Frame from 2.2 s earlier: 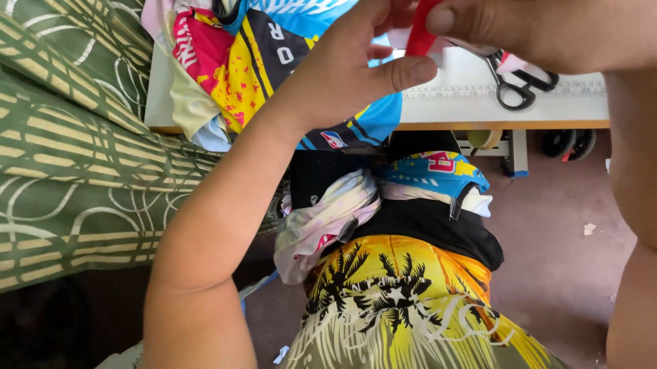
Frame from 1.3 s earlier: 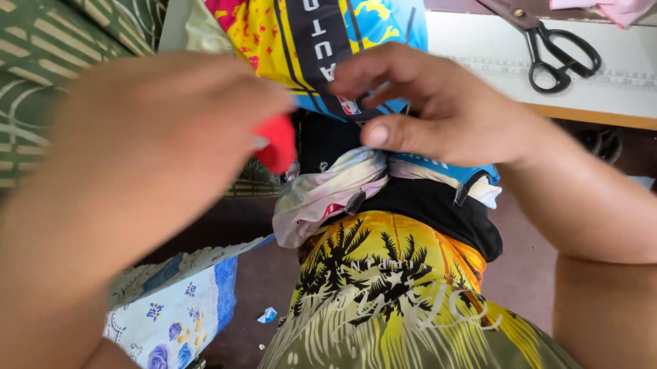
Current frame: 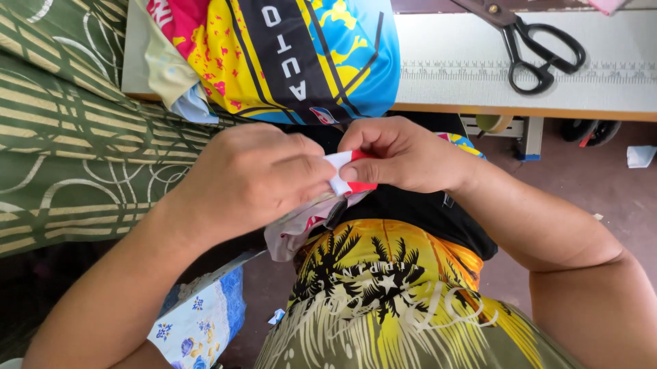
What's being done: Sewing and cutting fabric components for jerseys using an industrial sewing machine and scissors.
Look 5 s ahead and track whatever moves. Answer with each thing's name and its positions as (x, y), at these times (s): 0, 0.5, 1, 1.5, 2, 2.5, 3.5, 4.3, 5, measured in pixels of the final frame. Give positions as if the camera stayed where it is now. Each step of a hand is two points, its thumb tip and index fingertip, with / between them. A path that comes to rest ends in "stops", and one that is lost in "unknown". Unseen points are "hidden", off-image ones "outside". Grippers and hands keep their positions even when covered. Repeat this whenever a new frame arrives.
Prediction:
red and white fabric strip: (349, 172) (289, 38) (296, 35) (350, 7) (370, 31) (374, 57) (375, 48) (368, 21) (390, 17)
left hand: (334, 180)/(328, 169) outside outside outside outside outside outside outside outside
right hand: (349, 175)/(345, 169) (288, 37)/(292, 31) outside outside (375, 28)/(374, 42) (375, 11)/(382, 16) (377, 28)/(381, 22) outside outside

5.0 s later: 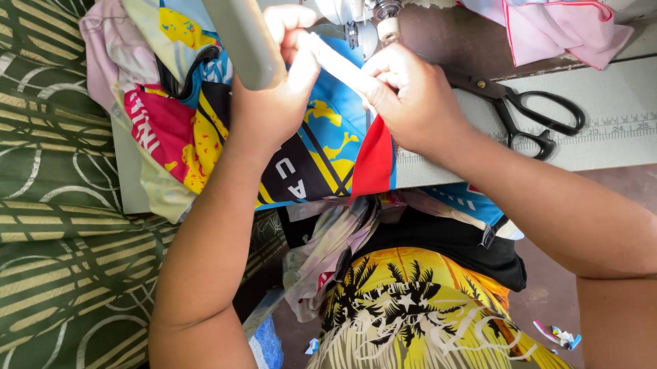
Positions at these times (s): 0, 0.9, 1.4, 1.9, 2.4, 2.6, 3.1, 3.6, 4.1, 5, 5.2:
red and white fabric strip: (376, 133) (365, 133) (363, 127) (363, 125) stops
blue, yellow and pink printed jersey: (298, 154) (298, 154) (308, 136) (309, 135) (301, 142) (296, 140) (232, 111) (298, 137) stops
left hand: (302, 47)/(313, 21) (340, 32)/(337, 40) (352, 63)/(341, 32) (355, 59)/(341, 33) (361, 60)/(342, 36) (360, 60)/(341, 39) (362, 58)/(338, 40) (359, 58)/(344, 30) (358, 57)/(344, 30) (360, 59)/(342, 35) (358, 54)/(340, 30)
right hand: (365, 80)/(367, 83) (361, 90)/(364, 89) (375, 114)/(366, 93) (375, 116)/(365, 91) (374, 113)/(364, 92) stops

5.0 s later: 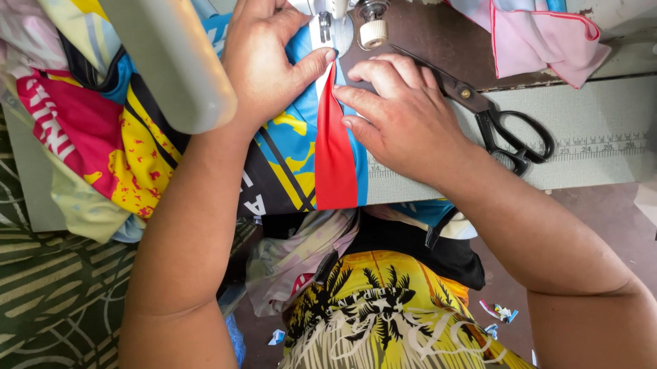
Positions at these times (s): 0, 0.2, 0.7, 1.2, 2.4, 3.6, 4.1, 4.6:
blue, yellow and pink printed jersey: (267, 159) (264, 156) (265, 158) (187, 125) (191, 117) (190, 112) (188, 116) (185, 124)
left hand: (333, 55)/(312, 24) (331, 50)/(310, 17) (331, 50)/(311, 18) (330, 50)/(310, 12) (332, 51)/outside (336, 43)/outside (336, 48)/outside unknown
right hand: (347, 121)/(338, 94) (348, 120)/(338, 93) (348, 119)/(338, 93) (349, 118)/(338, 93) (570, 68)/outside unknown

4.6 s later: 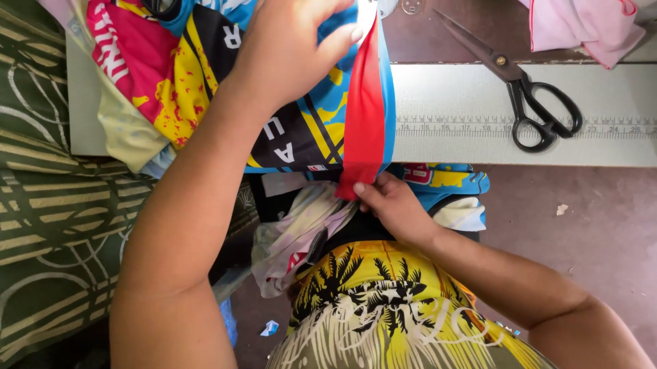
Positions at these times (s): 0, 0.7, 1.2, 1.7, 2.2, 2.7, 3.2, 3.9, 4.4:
red and white fabric strip: (363, 108) (380, 144) (378, 165) (341, 107) (363, 105) (363, 106) (364, 108) (367, 104) (362, 91)
blue, yellow and pink printed jersey: (234, 65) (234, 66) (247, 80) (229, 71) (245, 74) (242, 70) (238, 71) (235, 72) (230, 64)
right hand: (358, 185)/(355, 191) (392, 238)/(386, 237) (379, 251)/(374, 255) (376, 116)/(387, 75) (377, 117)/(392, 64) (375, 116)/(392, 64) (375, 117)/(382, 69) (373, 119)/(375, 72) (374, 102)/(375, 56)

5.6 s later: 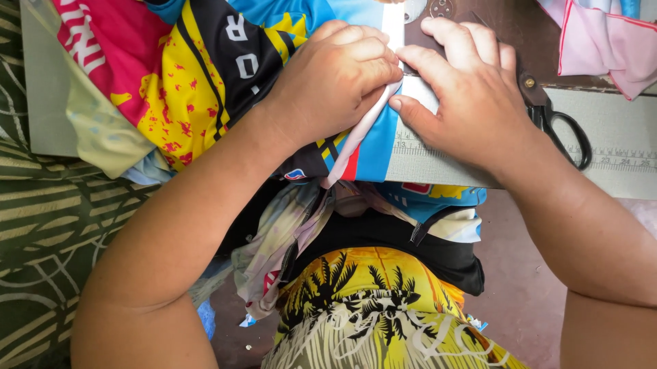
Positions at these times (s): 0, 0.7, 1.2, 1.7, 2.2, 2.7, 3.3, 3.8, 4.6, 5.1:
red and white fabric strip: (382, 103) (367, 97) (368, 96) (370, 97) (382, 119) (388, 170) (385, 207) (363, 166) (384, 138) (382, 137)
blue, yellow and pink printed jersey: (236, 62) (231, 51) (229, 54) (238, 53) (243, 58) (230, 71) (254, 74) (254, 71) (255, 75) (256, 78)
left hand: (398, 81)/(396, 76) (387, 50)/(390, 42) (379, 46)/(381, 52) (388, 49)/(396, 48) (401, 70)/(396, 73) (353, 96)/(365, 80) (408, 100)/(399, 76) (391, 89)/(393, 88) (382, 90)/(397, 95) (380, 92)/(396, 94)
right hand: (394, 104)/(399, 54) outside/(479, 7) unknown

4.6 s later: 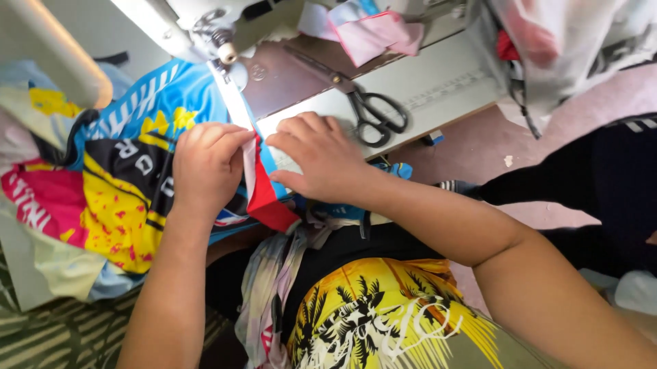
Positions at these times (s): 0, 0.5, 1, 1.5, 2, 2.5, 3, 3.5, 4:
right hand: (269, 177)/(272, 143) (273, 178)/(276, 147) (271, 178)/(270, 143) (273, 178)/(261, 134) (272, 177)/(253, 120) (266, 179)/(252, 120) (266, 179)/(251, 127) (269, 178)/(251, 126) (269, 176)/(251, 132)

